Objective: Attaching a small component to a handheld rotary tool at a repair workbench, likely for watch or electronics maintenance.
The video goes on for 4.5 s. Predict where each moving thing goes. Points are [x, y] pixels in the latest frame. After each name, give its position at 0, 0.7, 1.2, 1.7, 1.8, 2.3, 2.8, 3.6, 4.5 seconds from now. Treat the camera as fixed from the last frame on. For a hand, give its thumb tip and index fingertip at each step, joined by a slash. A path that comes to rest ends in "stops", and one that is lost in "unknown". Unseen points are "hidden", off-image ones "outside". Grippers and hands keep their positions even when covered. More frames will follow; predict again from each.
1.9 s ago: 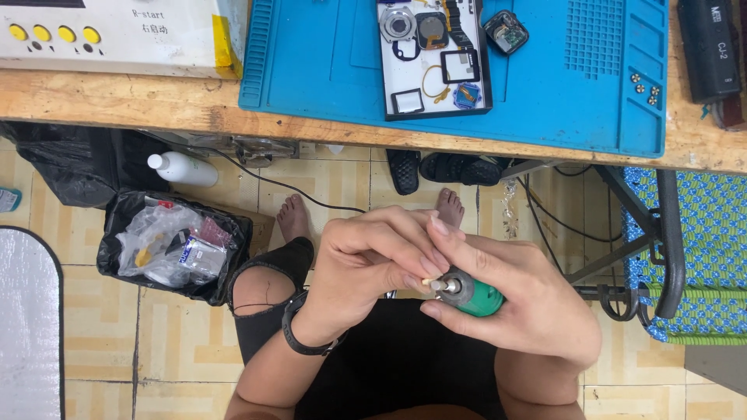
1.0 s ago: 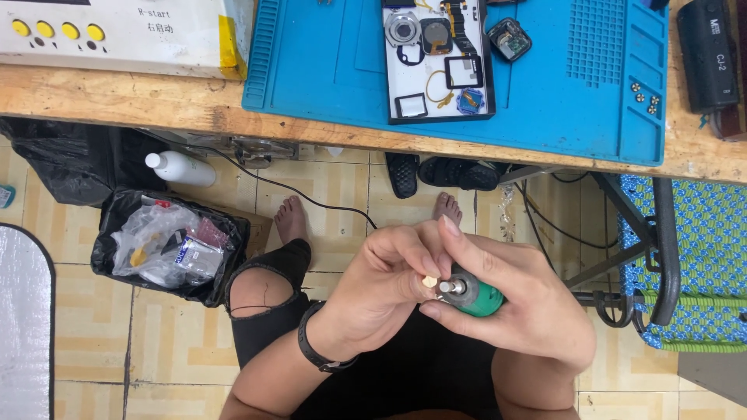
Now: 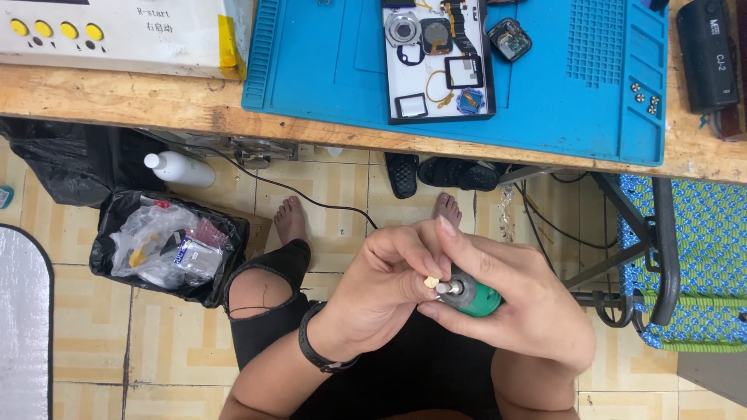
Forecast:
green handheld rotary tool: [472, 294] [516, 256] [516, 253] [494, 282] [478, 293] [470, 291] stops
small gold component: [431, 282] [458, 266] [461, 264] [434, 265] [434, 269] stops
left hand: [436, 284]/[430, 275] [455, 268]/[452, 258] [453, 268]/[457, 254] [431, 267]/[429, 257] [430, 268]/[429, 258] [418, 271]/[426, 261] [425, 271]/[428, 264] stops
right hand: [425, 308]/[439, 223] [466, 266]/[475, 214] [467, 259]/[479, 217] [441, 311]/[456, 213] [429, 318]/[434, 226] [421, 313]/[422, 225] [423, 312]/[424, 224] [424, 309]/[429, 219] [422, 308]/[432, 216]

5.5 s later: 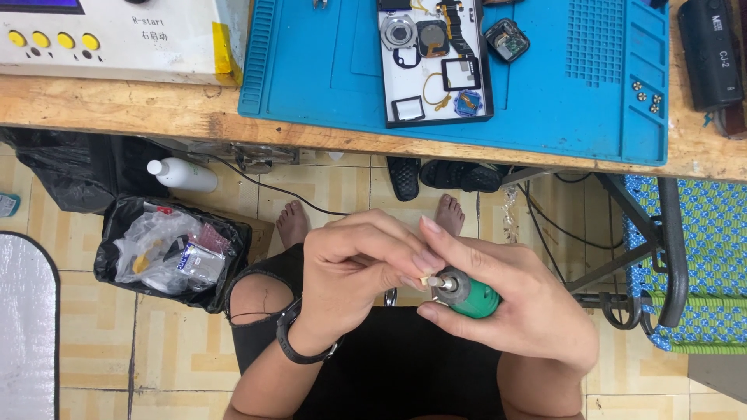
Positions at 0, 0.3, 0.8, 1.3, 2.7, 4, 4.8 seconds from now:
green handheld rotary tool: [469, 294] [471, 293] [470, 294] [468, 292] [472, 296] [465, 290] [506, 257]
small gold component: [425, 279] [429, 279] [428, 275] [427, 271] [417, 269] [420, 272] [450, 268]
left hand: [419, 276]/[423, 269] [428, 283]/[424, 270] [431, 277]/[424, 268] [429, 270]/[422, 264] [414, 269]/[414, 261] [415, 270]/[419, 263] [447, 271]/[444, 258]
right hand: [422, 314]/[426, 223] [422, 313]/[429, 218] [420, 314]/[429, 221] [420, 310]/[427, 217] [424, 317]/[431, 227] [420, 308]/[426, 222] [454, 265]/[467, 205]

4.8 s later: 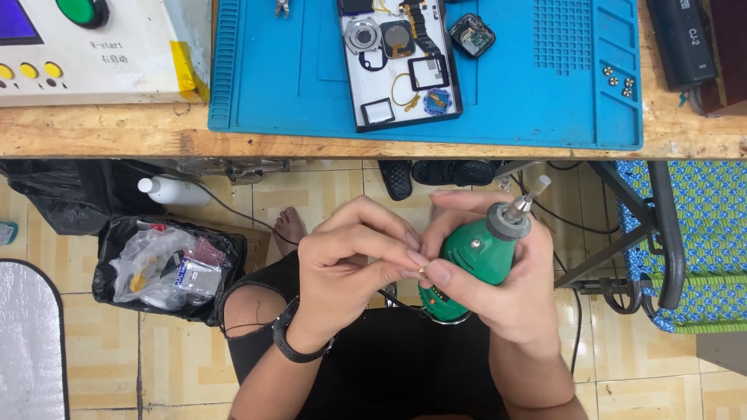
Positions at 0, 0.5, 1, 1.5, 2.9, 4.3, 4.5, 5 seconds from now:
green handheld rotary tool: [476, 255] [480, 254] [475, 269] [447, 300] stops
small gold component: [421, 271] [425, 268] [410, 272] [381, 300] [394, 291] [393, 289] [393, 294] [390, 297]
left hand: [418, 274]/[414, 261] [417, 272]/[421, 254] [404, 271]/[406, 262] [379, 297]/[377, 288] [393, 286]/[390, 278] [386, 285]/[387, 275] [384, 289]/[388, 279] [382, 292]/[386, 285]
right hand: [425, 267]/[434, 205] [429, 267]/[435, 203] [427, 298]/[434, 199] [405, 318]/[390, 246] [403, 320]/[392, 240] [402, 321]/[392, 237] [405, 322]/[394, 240] [402, 324]/[388, 243]

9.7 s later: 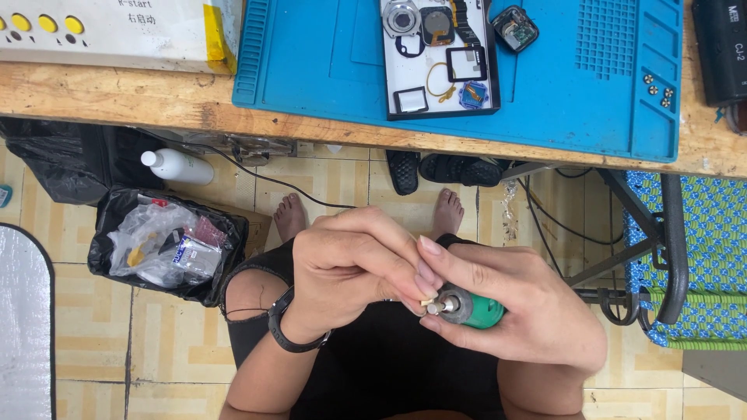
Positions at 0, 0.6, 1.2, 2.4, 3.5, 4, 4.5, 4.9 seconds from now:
small gold component: [426, 301] [429, 298] [428, 301] [429, 303] [434, 284] stops
left hand: [418, 297]/[420, 286] [422, 296]/[422, 283] [417, 295]/[424, 287] [421, 299]/[429, 287] [427, 283]/[429, 273] [430, 281]/[432, 267] [424, 278]/[429, 268] [425, 276]/[431, 269]
right hand: [423, 321]/[420, 242] [425, 319]/[427, 236] [425, 322]/[431, 237] [424, 317]/[431, 236] [429, 319]/[439, 230] [429, 317]/[439, 228] [430, 314]/[439, 222] [429, 310]/[440, 222]

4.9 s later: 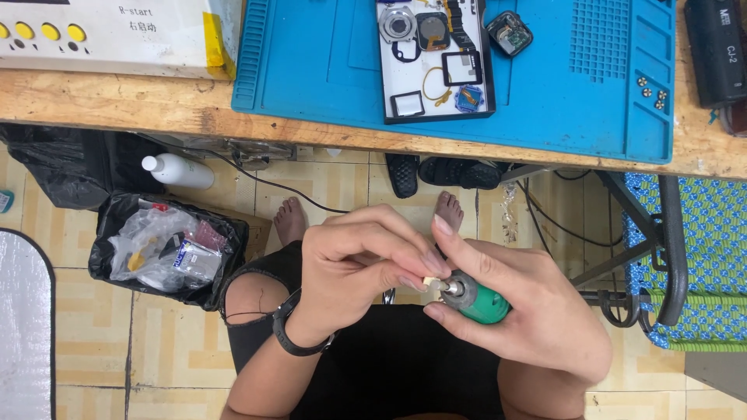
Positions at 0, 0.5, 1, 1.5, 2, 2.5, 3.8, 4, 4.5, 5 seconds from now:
left hand: [421, 277]/[428, 270] [425, 279]/[432, 267] [418, 281]/[421, 263] [421, 281]/[423, 266] [430, 279]/[433, 267] [430, 277]/[434, 266] [411, 263]/[422, 259] [413, 262]/[426, 262] [411, 266]/[427, 270] [411, 270]/[422, 268]

